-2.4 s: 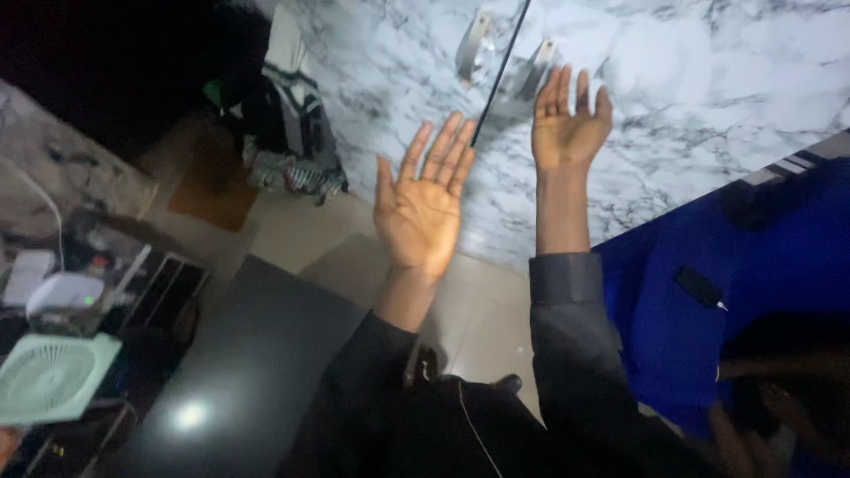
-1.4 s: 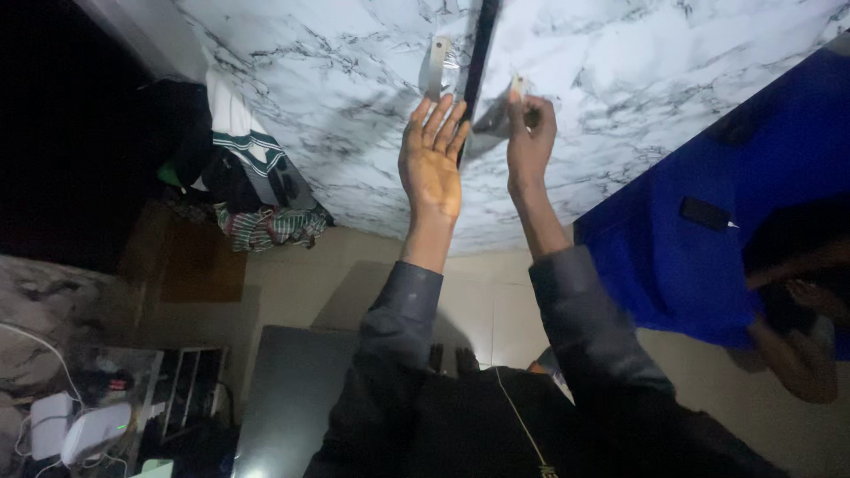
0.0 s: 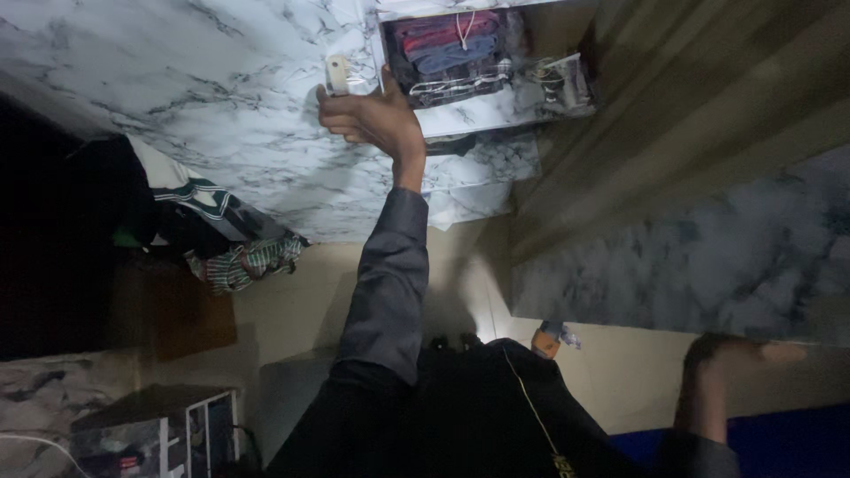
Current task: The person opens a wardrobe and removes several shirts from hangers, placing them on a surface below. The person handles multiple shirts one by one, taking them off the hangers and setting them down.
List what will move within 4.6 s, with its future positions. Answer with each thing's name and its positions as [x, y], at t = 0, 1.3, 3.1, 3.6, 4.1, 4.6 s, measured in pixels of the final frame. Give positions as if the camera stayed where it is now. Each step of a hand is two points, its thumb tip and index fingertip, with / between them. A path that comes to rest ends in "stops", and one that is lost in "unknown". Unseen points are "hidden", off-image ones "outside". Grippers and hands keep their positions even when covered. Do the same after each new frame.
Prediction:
marble-patterned wardrobe door: [704, 199] [605, 118] stops
marble-patterned wardrobe door: [232, 93] [38, 238] hidden outside stops
left hand: [386, 70]/[318, 91] [240, 310]/[187, 309] unknown
right hand: [791, 320]/[796, 316] [437, 122]/[363, 116] [460, 59]/[376, 65] [479, 67]/[399, 76] [476, 95]/[396, 112] [457, 86]/[393, 109]

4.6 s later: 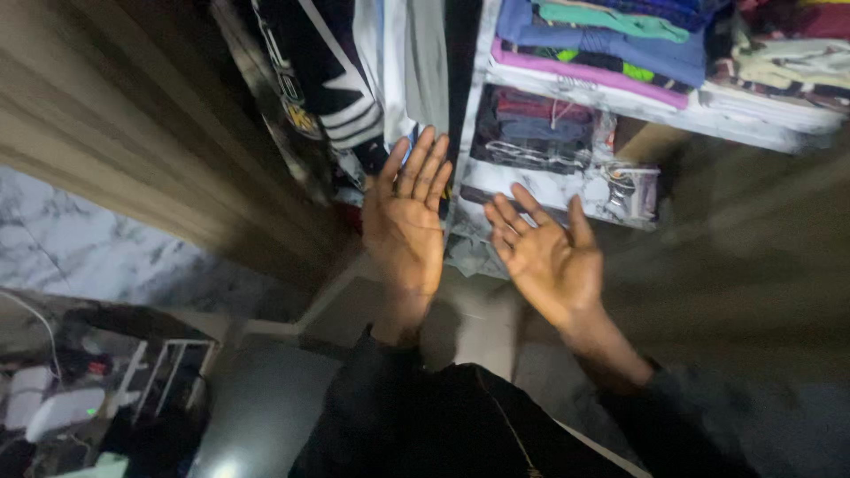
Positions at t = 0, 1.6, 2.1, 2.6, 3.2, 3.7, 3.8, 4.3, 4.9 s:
grey-green shirt on hanger: [425, 66] [445, 76] outside [394, 54] [409, 132] [408, 129] [404, 140] [389, 157] [433, 191]
white shirt on hanger: [396, 66] [396, 66] [396, 66] [396, 66] [403, 62] [410, 35] [410, 42] [347, 30] [314, 75]
left hand: [369, 179]/[409, 137] outside outside [402, 104]/[387, 81] outside outside outside [326, 70]/[312, 61] [277, 139]/[257, 123]
right hand: [578, 195]/[512, 190] [560, 133]/[503, 134] [525, 51]/[478, 51] [403, 29]/outside [423, 62]/[443, 6] [426, 66]/[439, 14] [423, 72]/[439, 22] [413, 85]/[410, 47] [480, 110]/[481, 67]

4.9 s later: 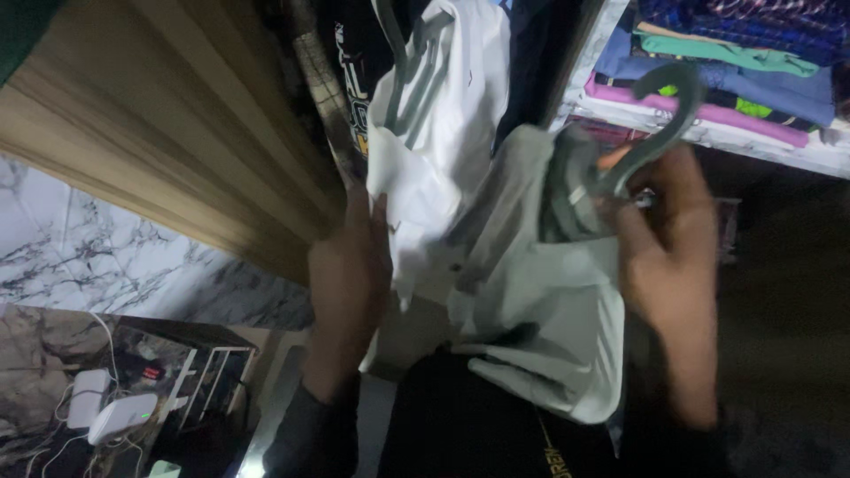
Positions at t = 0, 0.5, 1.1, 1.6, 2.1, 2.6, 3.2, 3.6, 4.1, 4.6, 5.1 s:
grey-green shirt on hanger: [545, 279] [503, 267] [493, 283] [498, 281] [483, 258] [446, 281] outside outside outside outside outside
white shirt on hanger: [432, 146] [470, 221] [478, 242] [485, 240] [460, 241] [410, 278] outside outside outside outside outside
left hand: [388, 206]/[369, 186] [446, 289]/[434, 262] [449, 295]/[442, 282] [488, 310]/[457, 293] [453, 300]/[446, 275] [407, 380]/[396, 343] outside outside outside outside outside
right hand: [604, 201]/[613, 158] [523, 206]/[539, 175] [524, 190]/[553, 177] [523, 186]/[547, 180] [520, 196]/[537, 164] [526, 192]/[531, 172] outside outside outside outside outside

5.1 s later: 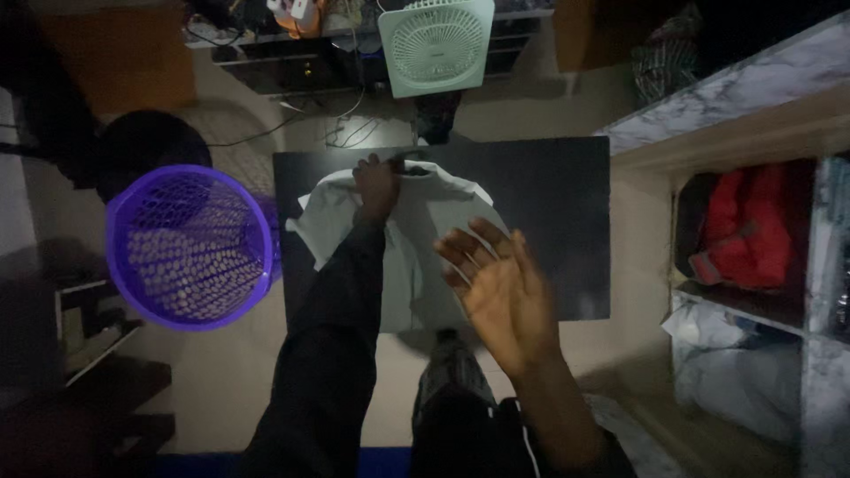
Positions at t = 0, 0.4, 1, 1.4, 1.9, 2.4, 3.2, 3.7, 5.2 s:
white shirt on hanger: [325, 186] [458, 179] stops
light blue shirts on hangers: outside outside outside outside outside outside outside outside [476, 291]
left hand: [393, 169]/[393, 164] [401, 171]/[391, 165] [639, 230]/[727, 207] outside outside outside outside outside [481, 399]/[463, 356]
right hand: [522, 233]/[472, 226] [565, 225]/[519, 217] outside/[843, 274] outside outside outside outside outside outside

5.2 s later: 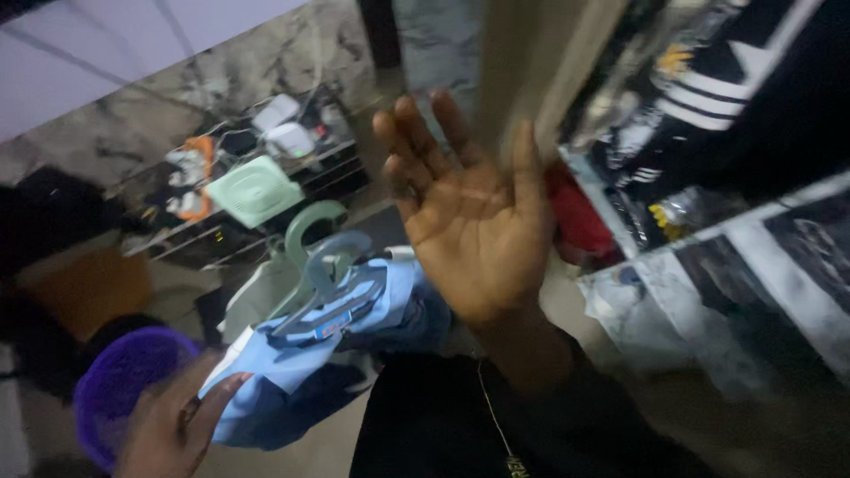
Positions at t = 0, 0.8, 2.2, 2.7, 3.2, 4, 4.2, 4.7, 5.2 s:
light blue shirts on hangers: [325, 332] [359, 441] [361, 338] [317, 314] stops
left hand: [238, 380]/[231, 359] outside [322, 296]/[316, 289] [257, 210]/[332, 165] [536, 227]/[632, 190] outside outside outside outside
right hand: [531, 125]/[439, 110] [323, 195]/[251, 209] [371, 213]/[332, 210] [476, 224]/[417, 188] [836, 341]/[762, 266] outside outside outside outside

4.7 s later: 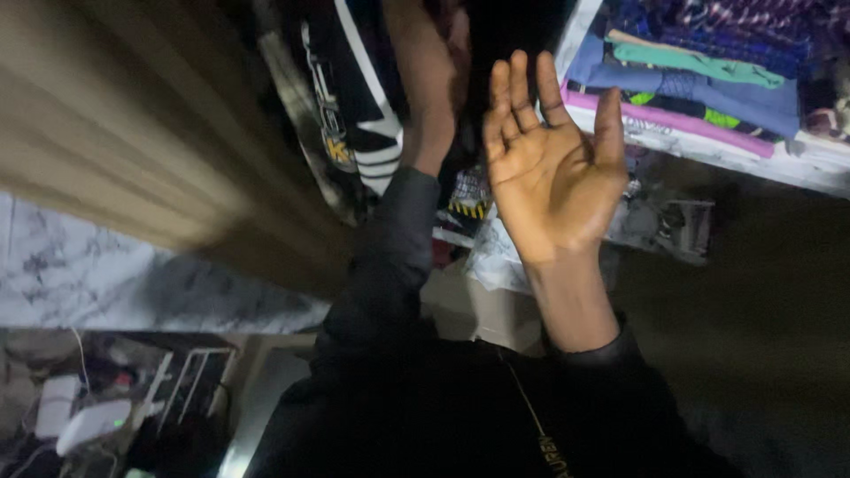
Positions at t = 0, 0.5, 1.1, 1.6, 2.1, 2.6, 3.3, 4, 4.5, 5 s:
black shirts on hangers: [489, 33] [494, 32] [483, 58] [452, 134] [405, 312] outside outside outside outside outside
left hand: [459, 4]/outside outside outside [432, 107]/[417, 108] [382, 310]/[360, 298] outside outside outside outside outside
right hand: [619, 94]/[542, 59] [625, 63]/[550, 35] [627, 62]/[551, 21] [597, 98]/[517, 64] [528, 202]/[452, 170] [290, 468]/[226, 401] outside outside outside outside

